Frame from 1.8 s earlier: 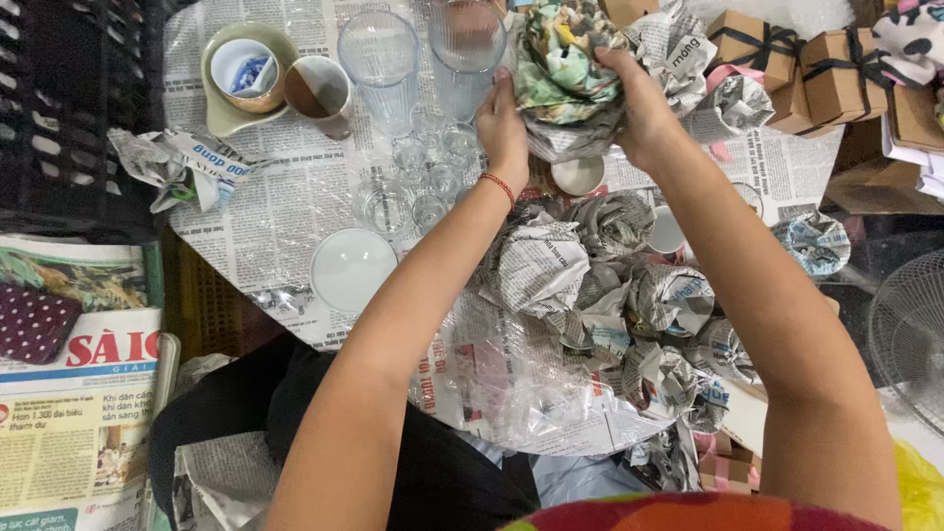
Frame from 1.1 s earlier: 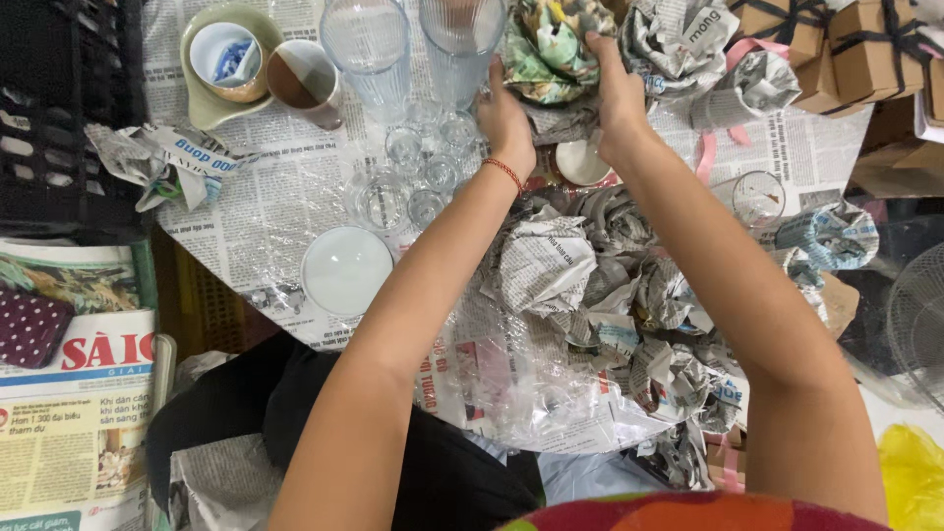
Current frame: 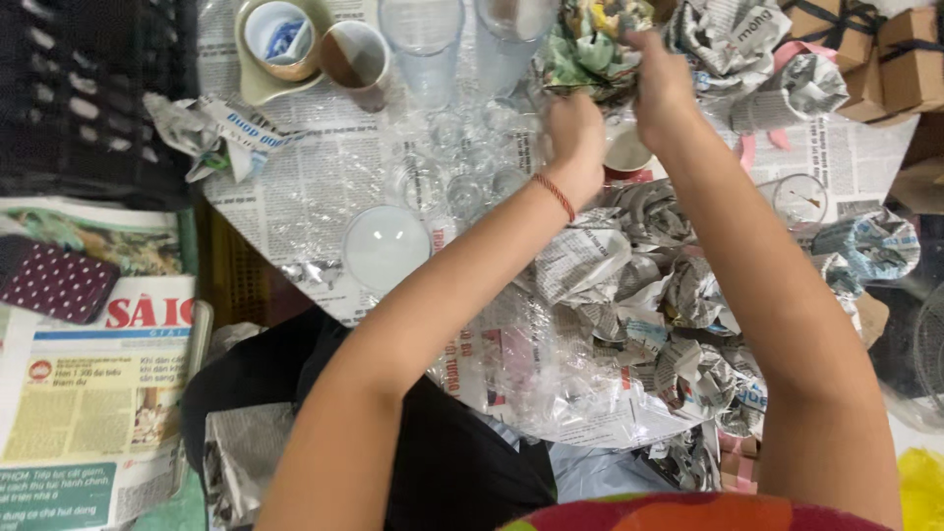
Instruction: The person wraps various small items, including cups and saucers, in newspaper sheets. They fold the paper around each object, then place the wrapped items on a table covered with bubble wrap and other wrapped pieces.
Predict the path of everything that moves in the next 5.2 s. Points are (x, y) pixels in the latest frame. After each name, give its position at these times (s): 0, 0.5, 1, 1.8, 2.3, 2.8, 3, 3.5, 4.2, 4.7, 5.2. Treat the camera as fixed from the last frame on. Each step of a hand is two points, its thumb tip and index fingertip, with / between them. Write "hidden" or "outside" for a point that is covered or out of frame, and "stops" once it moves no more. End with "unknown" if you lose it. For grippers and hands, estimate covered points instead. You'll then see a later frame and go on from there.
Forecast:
bundle wrapped in green colourful newspaper: (590, 52) (433, 404) stops
newspaper wrapping sheet: (248, 460) (248, 460) (345, 427) (397, 459) (370, 494) (333, 464) (333, 464) (346, 456) (347, 446) (363, 447) (386, 430)
small white saucer: (386, 248) (386, 248) (386, 248) (386, 248) (386, 248) (386, 248) (386, 248) (386, 248) (421, 228) (412, 387) (406, 399)
left hand: (579, 92)/(571, 83) (268, 363)/(255, 279) (332, 480)/(288, 422) (267, 505)/(199, 478) outside outside (414, 529)/(390, 486) (435, 508)/(423, 454) (434, 503)/(426, 463) outside/(400, 522) (310, 435)/(318, 402)
right hand: (637, 30)/(623, 43) (456, 450)/(421, 418) (360, 457)/(338, 428) (465, 410)/(440, 410) (408, 440)/(417, 403) (421, 431)/(440, 401) (417, 426)/(441, 414) (388, 344)/(378, 314) (420, 321)/(416, 310) (422, 474)/(415, 474) (405, 493)/(400, 492)

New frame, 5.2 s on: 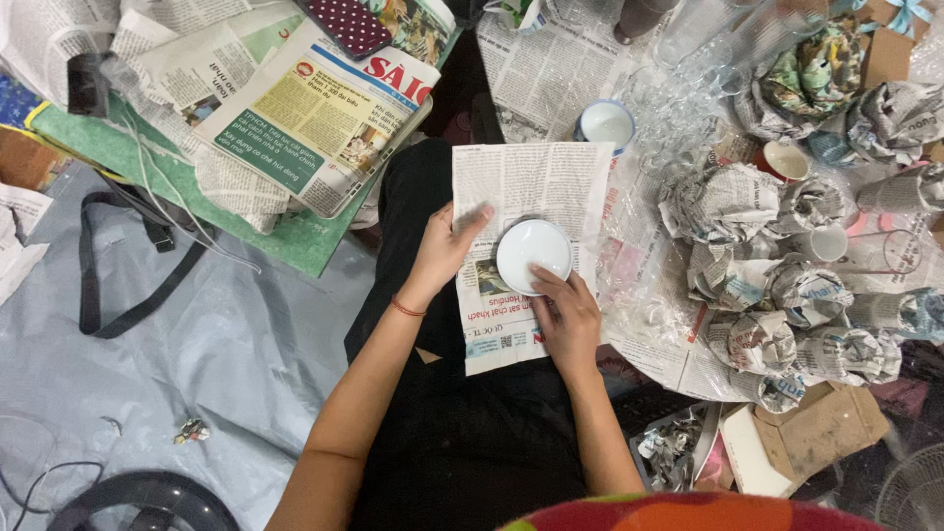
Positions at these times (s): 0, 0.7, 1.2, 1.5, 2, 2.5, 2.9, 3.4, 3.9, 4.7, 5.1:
newspaper wrapping sheet: (524, 257) (551, 278) (541, 284) (540, 284) (545, 283) (542, 274) (546, 275) (540, 259) (552, 266) (540, 250) (551, 267)
left hand: (492, 212)/(495, 203) (528, 300)/(545, 265) (533, 295)/(533, 270) (505, 274)/(515, 253) (506, 266)/(514, 273) (513, 284)/(508, 270) (511, 279)/(503, 273) (542, 290)/(525, 254) (530, 272)/(543, 247) (533, 266)/(526, 236) (543, 266)/(541, 237)
right hand: (533, 296)/(538, 287) (615, 229)/(632, 206) (540, 273)/(542, 257) (511, 299)/(532, 256) (503, 326)/(533, 253) (525, 325)/(541, 285) (527, 329)/(540, 288) (550, 258)/(571, 259) (606, 290)/(610, 259) (549, 248)/(564, 252) (562, 271)/(589, 244)

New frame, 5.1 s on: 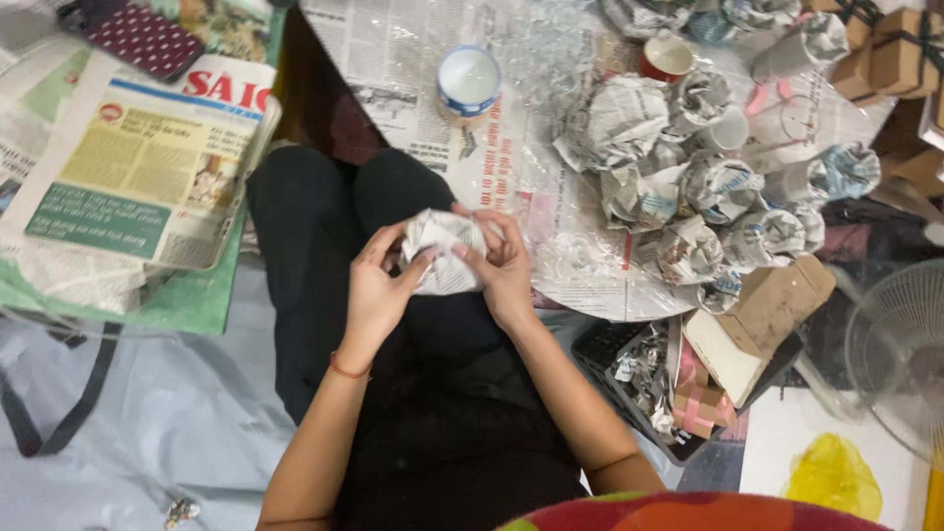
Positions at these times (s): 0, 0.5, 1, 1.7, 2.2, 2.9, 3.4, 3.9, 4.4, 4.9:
newspaper wrapping sheet: (444, 252) (512, 279) (539, 273) (537, 277) (559, 255) (550, 258) (551, 257) (556, 255) (553, 253) (547, 258)
small newspaper-wrapped bundle: (642, 192) (642, 192) (642, 192) (629, 187) (620, 191) (616, 188) (623, 183) (617, 187) (619, 189) (612, 194)
left hand: (434, 255)/(423, 224) (513, 269)/(506, 249) (537, 255)/(526, 239) (531, 261)/(527, 246) (585, 243)/(592, 232) (569, 249)/(577, 240) (579, 247)/(593, 231) (578, 246)/(588, 231) stops
right hand: (458, 251)/(475, 214) (536, 261)/(523, 260) (587, 223)/(668, 190) (622, 201)/(622, 181) (618, 190)/(620, 180) (612, 212)/(613, 193) (677, 156)/(681, 162) (636, 157)/(670, 161) (638, 168)/(646, 164) (631, 190)/(630, 181)

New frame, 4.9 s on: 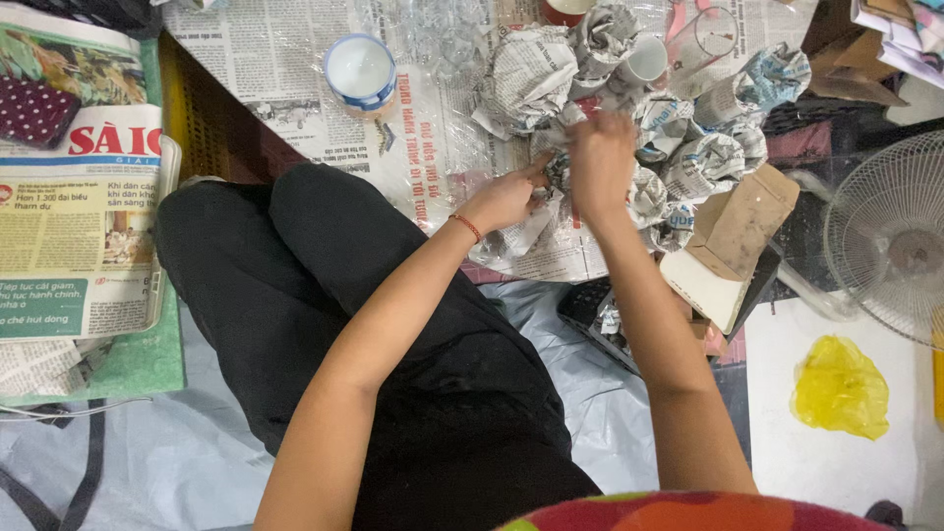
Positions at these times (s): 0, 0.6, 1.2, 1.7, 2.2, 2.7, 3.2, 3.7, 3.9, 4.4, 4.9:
newspaper wrapping sheet: (518, 229) (500, 205) (574, 161) (572, 155) (578, 139) (578, 142) (571, 133) stops
red cup with cream interior: (568, 6) (568, 6) (568, 6) (568, 6) (568, 6) (568, 6) (568, 6) (561, 36) (556, 39) outside (436, 152)
small frosted cup: (643, 60) (643, 60) (643, 60) (643, 60) (643, 60) (643, 60) (643, 60) (643, 60) (646, 49) (609, 91) (489, 143)
left hand: (540, 206)/(546, 189) (507, 181)/(506, 163) (560, 148)/(560, 122) (547, 146)/(539, 130) (551, 163)/(540, 134) (548, 155)/(535, 141) (547, 45)/(545, 40) (543, 37)/(535, 35) (547, 31)/(538, 33) outside (431, 175)/(408, 138)
right hand: (582, 141)/(579, 132) (534, 180)/(555, 149) (509, 205)/(522, 180) (545, 217)/(553, 196) (551, 178)/(562, 148) (551, 183)/(563, 153) (667, 34)/(678, 19) (624, 83)/(649, 31) (628, 88)/(664, 22) (587, 131)/(635, 67) (473, 176)/(497, 118)

